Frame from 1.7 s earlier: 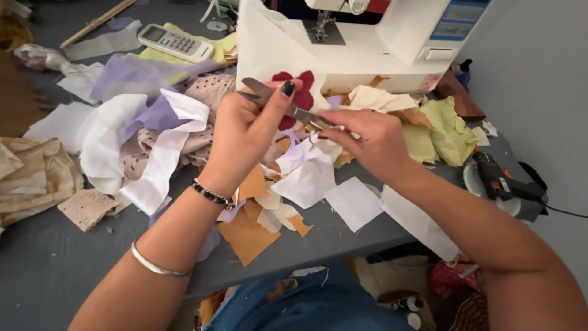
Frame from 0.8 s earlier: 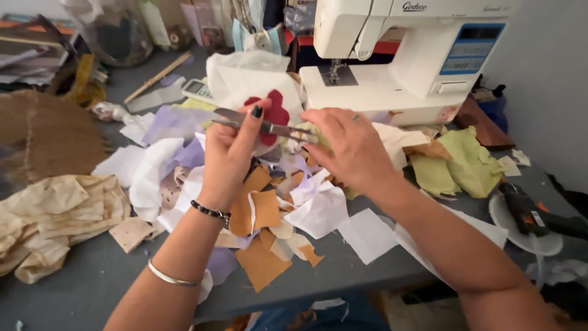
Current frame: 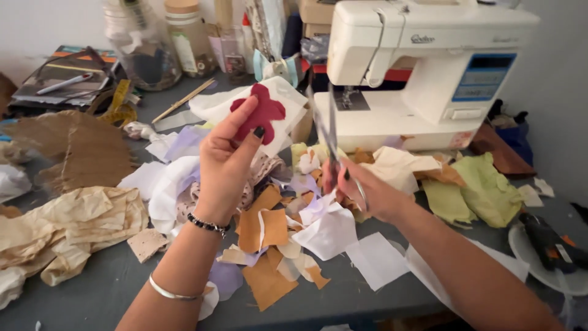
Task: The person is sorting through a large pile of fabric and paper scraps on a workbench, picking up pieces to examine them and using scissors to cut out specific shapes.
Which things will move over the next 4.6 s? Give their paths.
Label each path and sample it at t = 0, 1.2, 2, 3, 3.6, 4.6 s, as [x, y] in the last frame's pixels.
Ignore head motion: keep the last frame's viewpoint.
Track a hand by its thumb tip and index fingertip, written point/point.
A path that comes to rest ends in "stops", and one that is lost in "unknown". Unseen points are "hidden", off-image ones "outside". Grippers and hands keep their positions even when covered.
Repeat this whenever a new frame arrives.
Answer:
silver metal scissors: [334, 152] [308, 172] [305, 165] [311, 171] [317, 183] [310, 179]
dark red fabric flower: [259, 114] [274, 124] [274, 121] [277, 124] [260, 137] [263, 143]
sheer white fabric piece: [257, 99] [240, 123] [238, 121] [242, 122] [241, 117] [233, 123]
left hand: [260, 130]/[250, 98] [283, 146]/[264, 113] [283, 144]/[271, 109] [284, 147]/[271, 112] [258, 159]/[268, 122] [259, 163]/[276, 130]
right hand: [337, 175]/[329, 182] [306, 200]/[307, 207] [299, 200]/[313, 203] [308, 204]/[312, 208] [319, 219]/[332, 204] [313, 216]/[332, 210]

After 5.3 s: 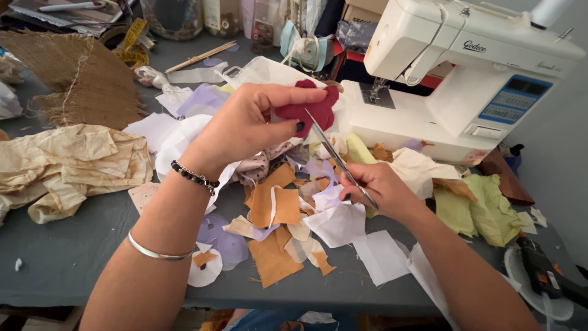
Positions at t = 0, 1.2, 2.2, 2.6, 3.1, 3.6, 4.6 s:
silver metal scissors: [337, 157] [363, 153] [365, 149] [359, 146] [349, 148] [347, 150] [366, 155]
dark red fabric flower: [309, 108] [341, 110] [345, 109] [340, 102] [324, 100] [316, 102] [351, 123]
sheer white fabric piece: [280, 78] [327, 95] [325, 92] [314, 82] [307, 75] [305, 75] [329, 96]
left hand: [299, 129]/[321, 93] [342, 137]/[338, 96] [342, 137]/[338, 90] [333, 128]/[339, 77] [313, 127]/[335, 78] [299, 122]/[334, 78] [345, 144]/[338, 91]
right hand: [334, 193]/[352, 197] [367, 182]/[339, 182] [362, 181]/[348, 187] [352, 188]/[351, 191] [342, 190]/[354, 193] [344, 187]/[353, 196] [374, 184]/[353, 200]

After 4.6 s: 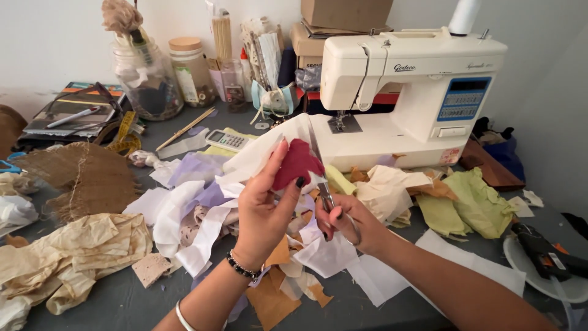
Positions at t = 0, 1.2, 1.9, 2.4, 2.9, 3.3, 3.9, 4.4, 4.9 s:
silver metal scissors: [322, 186] [325, 187] [347, 216] [356, 254] [354, 266] [365, 298] [373, 315] [378, 315] [382, 315]
dark red fabric flower: [296, 164] [302, 168] [307, 200] [316, 235] [302, 263] [291, 284] [275, 298] [275, 303] [274, 309]
sheer white fabric piece: [271, 147] [278, 146] [282, 172] [290, 206] [282, 221] [279, 232] [275, 238] stops
left hand: [297, 182]/[276, 141] [303, 189]/[284, 144] [305, 219]/[298, 170] [307, 258]/[316, 227] [287, 284]/[311, 252] [274, 300]/[307, 273] [260, 307]/[300, 307] [253, 310]/[281, 330] [244, 314]/[292, 325]
right hand: [331, 211]/[325, 229] [329, 214]/[324, 227] [353, 257]/[357, 261] [367, 302]/[371, 303] [366, 330]/[386, 314] outside outside outside outside

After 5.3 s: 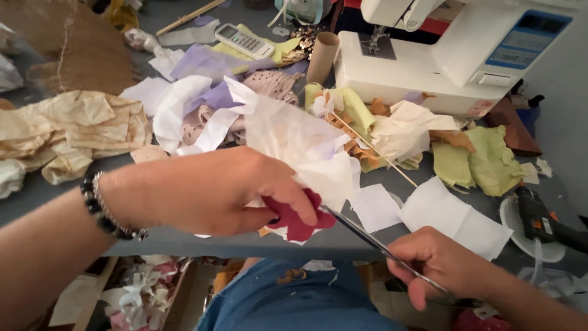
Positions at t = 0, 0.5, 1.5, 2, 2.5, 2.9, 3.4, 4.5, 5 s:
silver metal scissors: [375, 243] [372, 246] [358, 247] [359, 247] [363, 247] [363, 243] [361, 239] [354, 134] [528, 23]
dark red fabric flower: [300, 214] [322, 220] [334, 226] [327, 228] [311, 234] [302, 240] [290, 242] [257, 206] outside
sheer white fabric piece: [299, 147] [310, 157] [311, 157] [308, 162] [300, 164] [287, 167] [287, 157] [278, 159] [324, 15]
left hand: [276, 221]/[311, 227] [302, 231]/[334, 234] [309, 235]/[348, 232] [308, 236]/[341, 234] [284, 243]/[326, 243] [281, 247]/[321, 249] [262, 246]/[306, 258] [237, 213]/[269, 222] [230, 39]/[280, 47]
right hand: [413, 300]/[417, 277] [386, 296]/[408, 282] [373, 285]/[365, 281] [369, 290]/[376, 279] [378, 298]/[386, 276] [375, 292]/[390, 271] [377, 291]/[393, 265] [378, 189]/[347, 187] [557, 62]/[467, 32]

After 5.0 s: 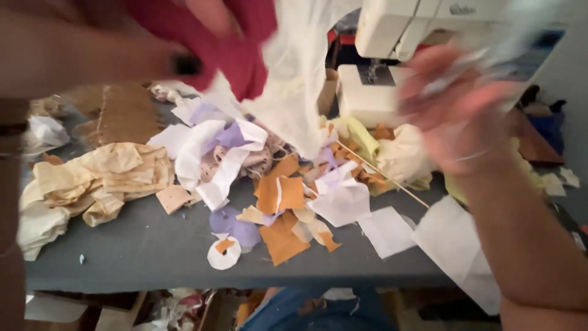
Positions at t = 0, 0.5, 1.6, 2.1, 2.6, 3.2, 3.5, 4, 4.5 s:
silver metal scissors: [478, 60] [406, 84] [462, 89] [491, 82] [412, 113] [388, 119] [392, 120] [340, 138] [332, 145]
dark red fabric flower: [216, 39] [327, 124] [382, 107] [408, 106] [348, 128] [320, 146] [319, 142] [271, 103] [297, 117]
sheer white fabric piece: [294, 78] [293, 153] [279, 151] [313, 71] [366, 92] [340, 102] [336, 97] [308, 95] [326, 95]
left hand: [221, 105]/[260, 106] [310, 129]/[333, 143] [292, 120]/[295, 114] [317, 58]/[309, 41] [355, 136]/[351, 122] [330, 144]/[326, 139] [329, 141]/[326, 139] [283, 103]/[279, 104] [300, 118]/[296, 116]
right hand: [509, 91]/[429, 70] [351, 132]/[342, 108] [401, 102]/[408, 94] [426, 104]/[433, 94] [357, 127]/[365, 115] [338, 145]/[342, 130] [340, 146]/[349, 137] [337, 168]/[338, 177] [324, 168]/[327, 177]

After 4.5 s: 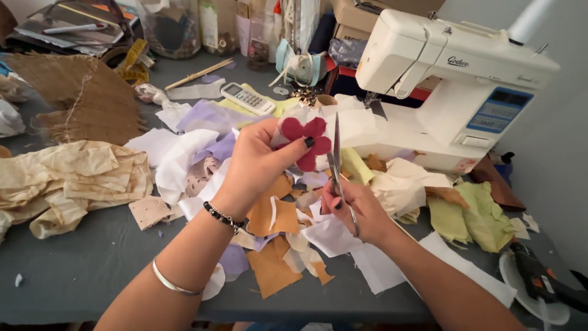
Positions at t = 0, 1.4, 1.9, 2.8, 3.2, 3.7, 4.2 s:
left hand: [311, 144]/[306, 141] [313, 151]/[308, 135] [312, 155]/[309, 136] [309, 155]/[306, 133] [299, 155]/[295, 117] [298, 153]/[303, 112] [298, 151]/[307, 107]
right hand: [330, 199]/[326, 207] [328, 207]/[335, 211] [328, 210]/[336, 212] [329, 211]/[336, 214] [328, 214]/[340, 216] [329, 218]/[343, 218] [333, 218]/[346, 220]

